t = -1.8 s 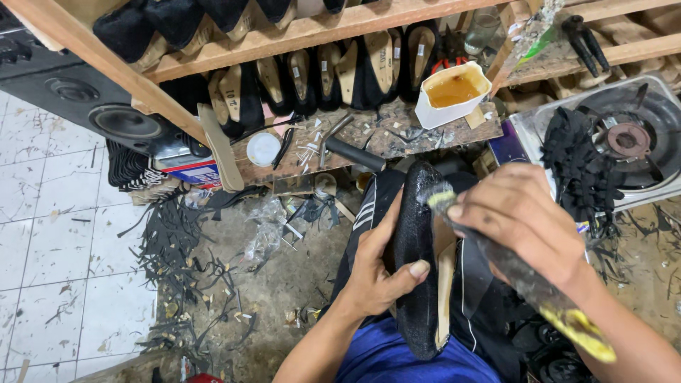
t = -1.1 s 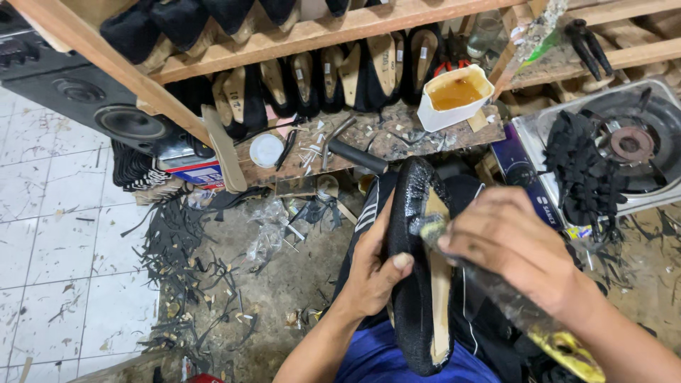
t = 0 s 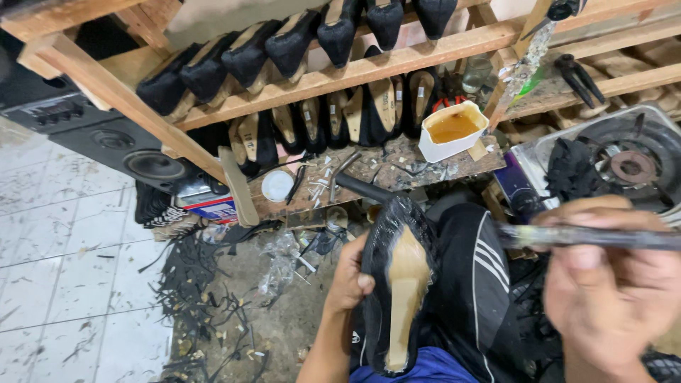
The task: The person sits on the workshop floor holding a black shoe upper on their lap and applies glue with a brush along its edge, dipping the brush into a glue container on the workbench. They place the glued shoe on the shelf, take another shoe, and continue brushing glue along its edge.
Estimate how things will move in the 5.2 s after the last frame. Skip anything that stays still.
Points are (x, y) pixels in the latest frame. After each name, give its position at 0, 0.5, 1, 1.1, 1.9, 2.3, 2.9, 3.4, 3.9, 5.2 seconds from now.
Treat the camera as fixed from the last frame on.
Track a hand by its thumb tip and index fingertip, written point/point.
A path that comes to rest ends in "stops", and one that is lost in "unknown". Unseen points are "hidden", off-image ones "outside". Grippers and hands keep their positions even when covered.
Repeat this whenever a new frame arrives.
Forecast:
black shoe upper on a last: (398, 285) (368, 279) (377, 271) (395, 263) (412, 273) (413, 277) (412, 279) (410, 278) (410, 279) (406, 273)
glue brush with yellow-tipped handle: (596, 237) (485, 113) (487, 119) (496, 111) (530, 186) (532, 188) (534, 206) (533, 211) (519, 256) (507, 316)
left hand: (368, 282)/(393, 227) (334, 264)/(370, 247) (349, 259)/(355, 237) (372, 255)/(367, 225) (399, 281)/(385, 232) (400, 289)/(387, 237) (400, 287)/(388, 234) (396, 282)/(386, 230) (392, 276)/(386, 228) (380, 259)/(382, 222)
right hand: (564, 252)/(571, 237) (464, 131)/(481, 125) (475, 134)/(486, 127) (474, 138)/(479, 129) (461, 208)/(460, 195) (467, 210)/(465, 194) (461, 224)/(461, 206) (463, 224)/(463, 204) (465, 249)/(456, 228) (451, 291)/(446, 261)

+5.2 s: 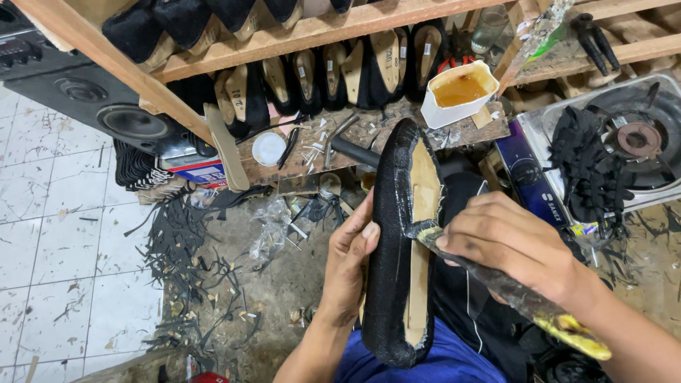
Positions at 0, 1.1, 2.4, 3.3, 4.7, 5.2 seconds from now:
black shoe upper on a last: (402, 243) (402, 237) (401, 234) (408, 247) (410, 204) (343, 203)
glue brush with yellow-tipped handle: (509, 289) (498, 323) (498, 309) (528, 219) hidden (518, 83)
left hand: (378, 228)/(379, 190) (377, 225)/(378, 186) (376, 224)/(376, 183) (379, 247)/(394, 195) (368, 242)/(354, 181) (337, 244)/(297, 210)
right hand: (453, 263)/(449, 233) (454, 292)/(445, 270) (449, 296)/(444, 274) (464, 189)/(466, 179) (487, 185)/(468, 131) (491, 93)/(494, 82)

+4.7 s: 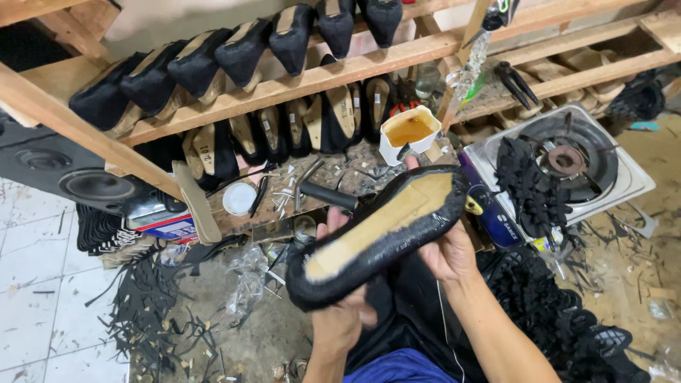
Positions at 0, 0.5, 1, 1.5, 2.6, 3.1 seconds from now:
black shoe upper on a last: (378, 236) (316, 243) (342, 248) (361, 219) (373, 226) (372, 225)
glue brush with yellow-tipped handle: hidden (460, 120) (428, 123) (474, 118) (484, 207) (483, 228)
left hand: (340, 278)/(323, 220) (314, 285)/(271, 256) (348, 285)/(313, 259) (371, 257)/(341, 242) (377, 281)/(367, 269) (377, 279)/(365, 265)
right hand: (443, 211)/(422, 164) (439, 130)/(440, 121) (422, 136)/(434, 131) (448, 142)/(447, 142) (428, 229)/(423, 213) (425, 242)/(419, 222)

